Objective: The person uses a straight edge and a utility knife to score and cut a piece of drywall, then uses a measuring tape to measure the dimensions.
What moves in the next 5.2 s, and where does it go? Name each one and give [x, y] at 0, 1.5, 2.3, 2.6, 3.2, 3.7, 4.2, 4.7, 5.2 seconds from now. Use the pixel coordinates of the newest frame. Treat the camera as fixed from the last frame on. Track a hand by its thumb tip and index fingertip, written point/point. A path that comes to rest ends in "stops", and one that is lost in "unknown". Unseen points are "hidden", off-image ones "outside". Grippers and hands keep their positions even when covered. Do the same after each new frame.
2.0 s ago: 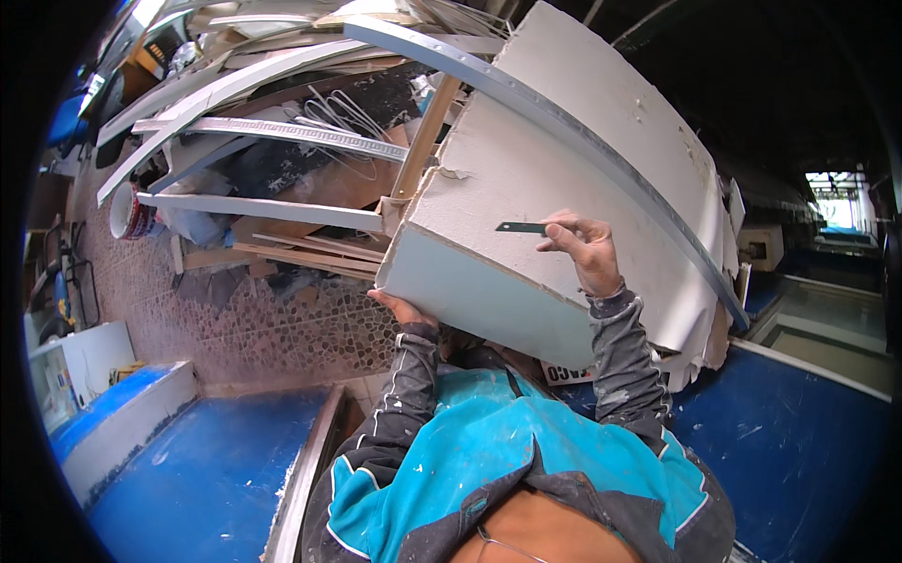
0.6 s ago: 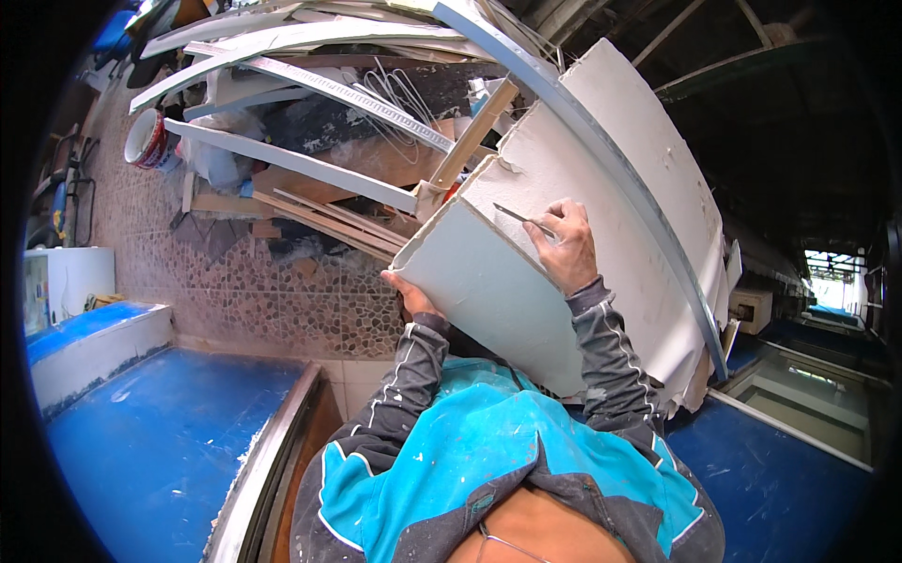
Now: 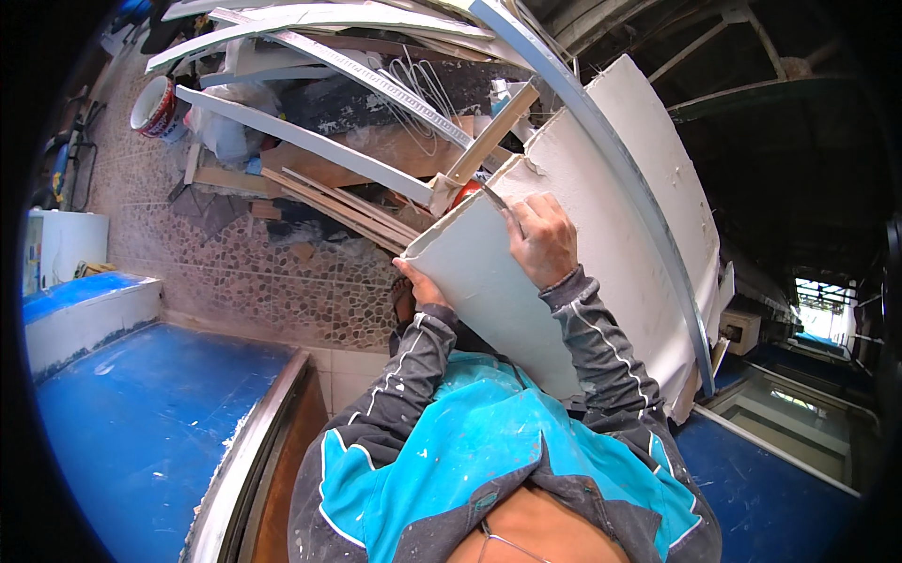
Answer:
utility knife blade: [502, 204] [533, 246] hidden hidden hidden hidden hidden hidden hidden
narrow drywall strip: [496, 289] [510, 297] [504, 301] [497, 298] [490, 303] [487, 306] [476, 299] [470, 296] [479, 311]
left hand: [394, 262]/[428, 247] [395, 261]/[423, 254] [388, 260]/[430, 245] [385, 259]/[419, 246] [373, 256]/[404, 239] [370, 242]/[394, 228] [362, 233]/[380, 219] [355, 235]/[376, 223] [357, 242]/[378, 231]
right hand: [508, 217]/[511, 206] [550, 264]/[534, 247] [578, 303]/[564, 285] [588, 313]/[573, 295] [604, 344]/[592, 326] [616, 362]/[606, 346] [619, 363]/[611, 347] [618, 364]/[607, 348] [641, 393]/[635, 385]

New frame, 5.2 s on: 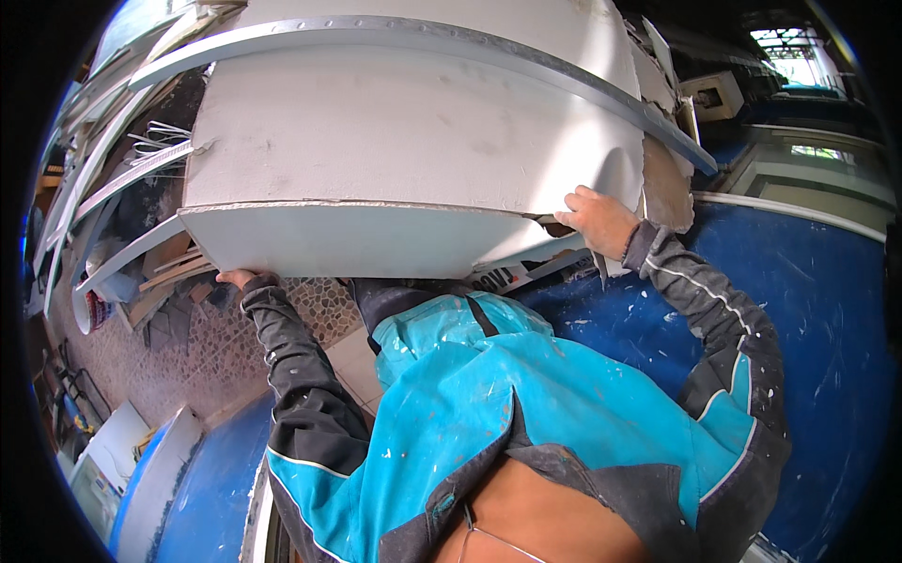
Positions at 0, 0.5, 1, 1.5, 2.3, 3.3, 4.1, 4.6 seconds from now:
utility knife blade: hidden hidden hidden [542, 217] hidden [543, 218] [535, 135] [558, 245]
narrow drywall strip: [374, 239] [348, 234] [345, 240] [357, 234] [348, 234] [368, 238] [370, 250] [376, 250]
right hand: [581, 225]/[565, 218] [472, 217]/[444, 200] [485, 217]/[460, 201] [563, 230]/[547, 212] [503, 222]/[481, 203] [565, 230]/[560, 226] [552, 148]/[557, 142] [555, 254]/[548, 257]

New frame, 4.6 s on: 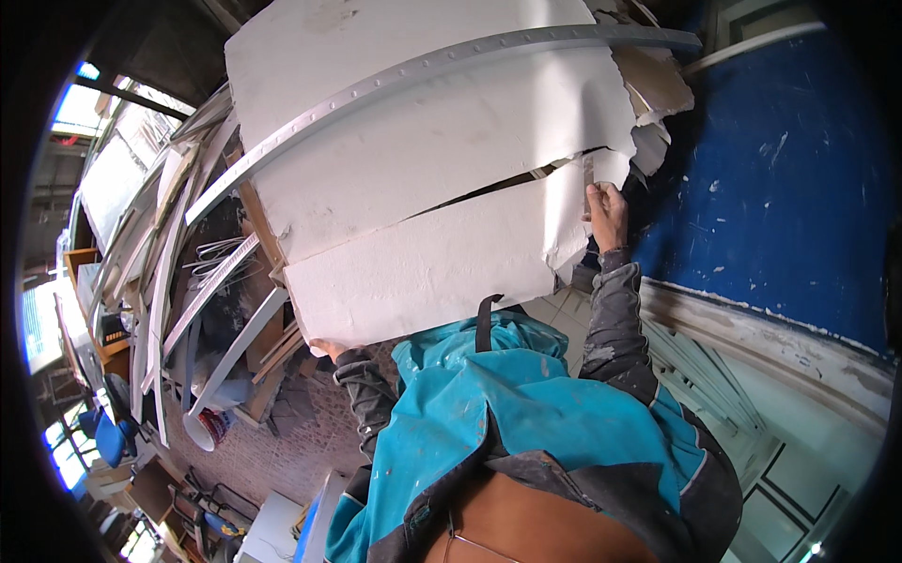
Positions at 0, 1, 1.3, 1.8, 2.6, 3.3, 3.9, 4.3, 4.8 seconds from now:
utility knife blade: [589, 176] [558, 226] [562, 207] [392, 187] [297, 273] [315, 260] [310, 257] [305, 265] [320, 239]
narrow drywall strip: [444, 256] [440, 260] [442, 262] [448, 258] [414, 281] stops
left hand: [307, 343]/[320, 315] [308, 342]/[323, 317] [311, 336]/[319, 320] [314, 343]/[318, 327] [334, 343]/[341, 329] stops
right hand: [590, 185]/[587, 191] [568, 235]/[567, 231] [558, 214]/[556, 212] [380, 182]/[378, 172] [303, 267]/[293, 265] [323, 254]/[319, 261] [312, 247]/[310, 252] [314, 261]/[312, 267] [325, 230]/[321, 232]

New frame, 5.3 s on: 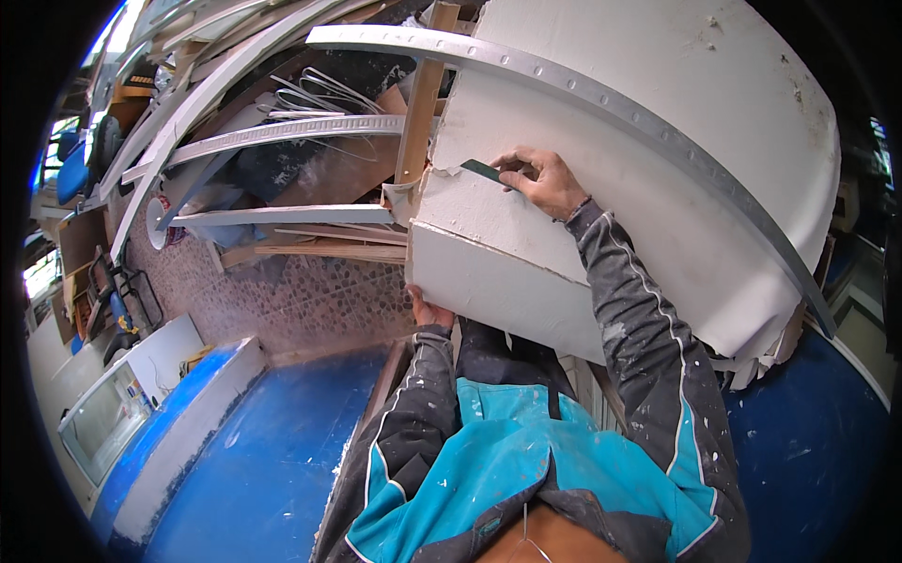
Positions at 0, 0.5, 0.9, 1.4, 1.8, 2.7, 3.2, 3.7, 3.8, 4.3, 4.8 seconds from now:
utility knife blade: [483, 172] [444, 181] [451, 188] [434, 228] [419, 233] [518, 227] [741, 327] [658, 379] hidden hidden hidden
narrow drywall strip: [528, 293] [519, 287] [529, 286] [527, 294] [524, 296] [525, 337] [510, 325] [473, 247] [456, 249] [456, 270] [599, 207]
left hand: [410, 284]/[426, 268] [436, 251]/[430, 255] [430, 261]/[422, 267] [413, 274]/[420, 275] [419, 272]/[420, 273] [403, 320]/[421, 323] [335, 311]/[369, 321] [277, 274]/[301, 253] [266, 293]/[288, 272] [262, 301]/[280, 285] [416, 201]/[436, 197]
right hand: [506, 178]/[499, 170] [488, 187]/[483, 175] [474, 202]/[466, 187] [454, 226]/[448, 220] [449, 240]/[441, 233] [547, 245]/[541, 230] [739, 348]/[737, 341] [672, 382]/[669, 373] [632, 359]/[631, 347] [619, 367]/[614, 361] [712, 392]/[710, 386]

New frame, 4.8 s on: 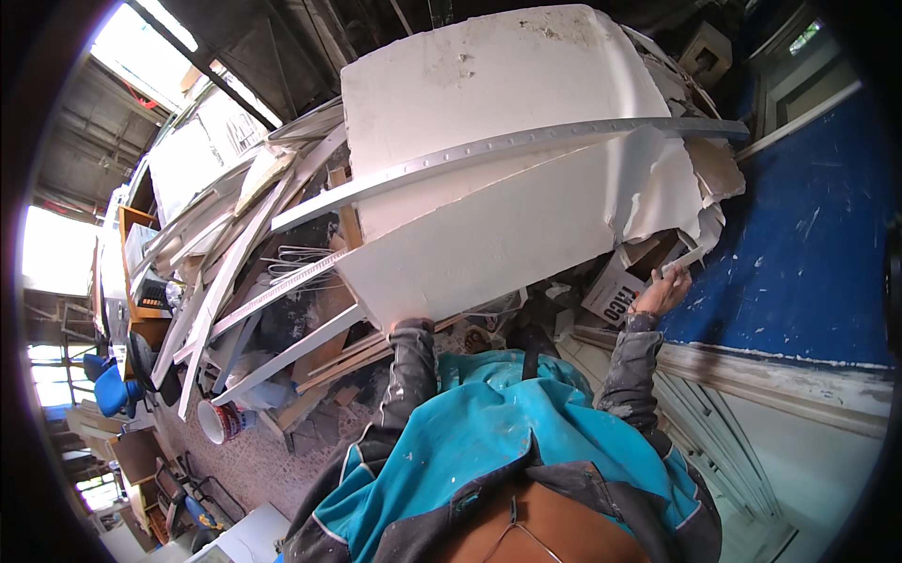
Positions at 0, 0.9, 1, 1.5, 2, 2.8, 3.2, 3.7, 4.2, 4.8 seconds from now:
utility knife blade: hidden [606, 214] [603, 212] [646, 205] [716, 202] [536, 298] [571, 352] [591, 374] [598, 380] [613, 378]
long metal straight edge: [500, 144] [500, 144] [500, 144] [523, 154] [456, 137] [353, 239] [442, 170] [546, 171] [525, 181] [518, 181]
left hand: [382, 300]/[396, 292] [414, 257]/[409, 254] [463, 244]/[453, 234] [519, 158]/[519, 127] [423, 142]/[436, 112] [270, 161]/[290, 148] [423, 107]/[459, 113] [545, 131]/[576, 138] [535, 145]/[562, 149] [546, 150]/[572, 137]
right hand: [676, 267]/[676, 267] [601, 226]/[607, 213] [603, 223]/[610, 206] [642, 218]/[644, 208] [710, 216]/[715, 204] [545, 309]/[547, 308] [568, 358]/[572, 356] [587, 380]/[593, 378] [595, 384]/[598, 384] [611, 384]/[613, 384]

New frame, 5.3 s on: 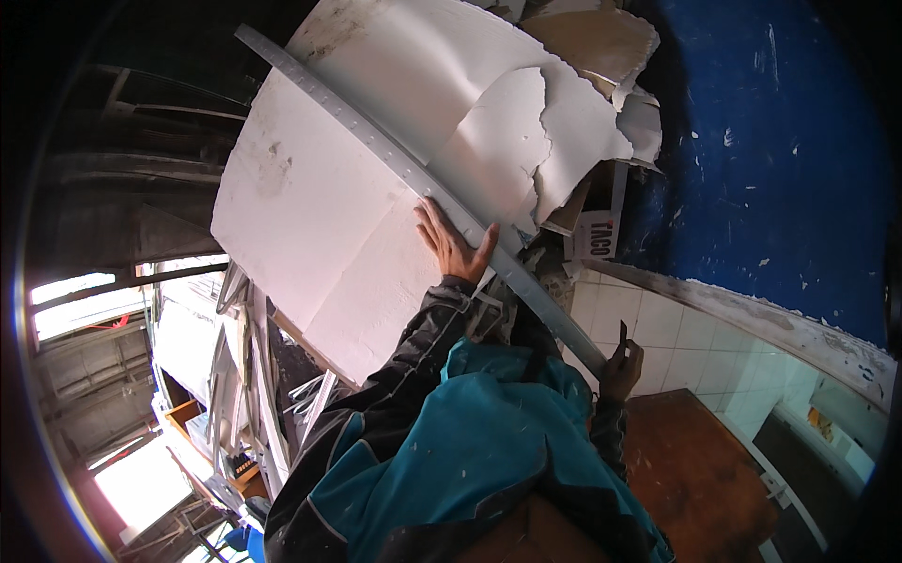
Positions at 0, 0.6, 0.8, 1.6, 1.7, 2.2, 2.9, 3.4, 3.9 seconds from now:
utility knife blade: [623, 335] [628, 331] [629, 330] [642, 320] [641, 315] [640, 315] [594, 357] [569, 368] [555, 327]
narrow drywall strip: [430, 225] [430, 225] [430, 225] [430, 225] [430, 225] [443, 231] [427, 244] stops
long metal straight edge: [423, 186] [441, 184] [443, 180] [485, 160] [482, 157] [492, 170] [450, 209] [403, 225] [383, 242]
left hand: [497, 229]/[428, 199] [458, 289]/[459, 273] [484, 326]/[494, 320] [368, 362]/[347, 360] [362, 368]/[341, 368] [364, 357]/[362, 356] [411, 324]/[411, 316] [490, 310]/[498, 309] [488, 334]/[490, 323]
right hand: [622, 347]/[626, 342] [626, 343]/[631, 338] [627, 342]/[632, 336] [639, 330]/[642, 324] [640, 328]/[643, 323] [637, 328]/[641, 323] [594, 367]/[597, 360] [569, 376]/[572, 370] [555, 338]/[559, 329]

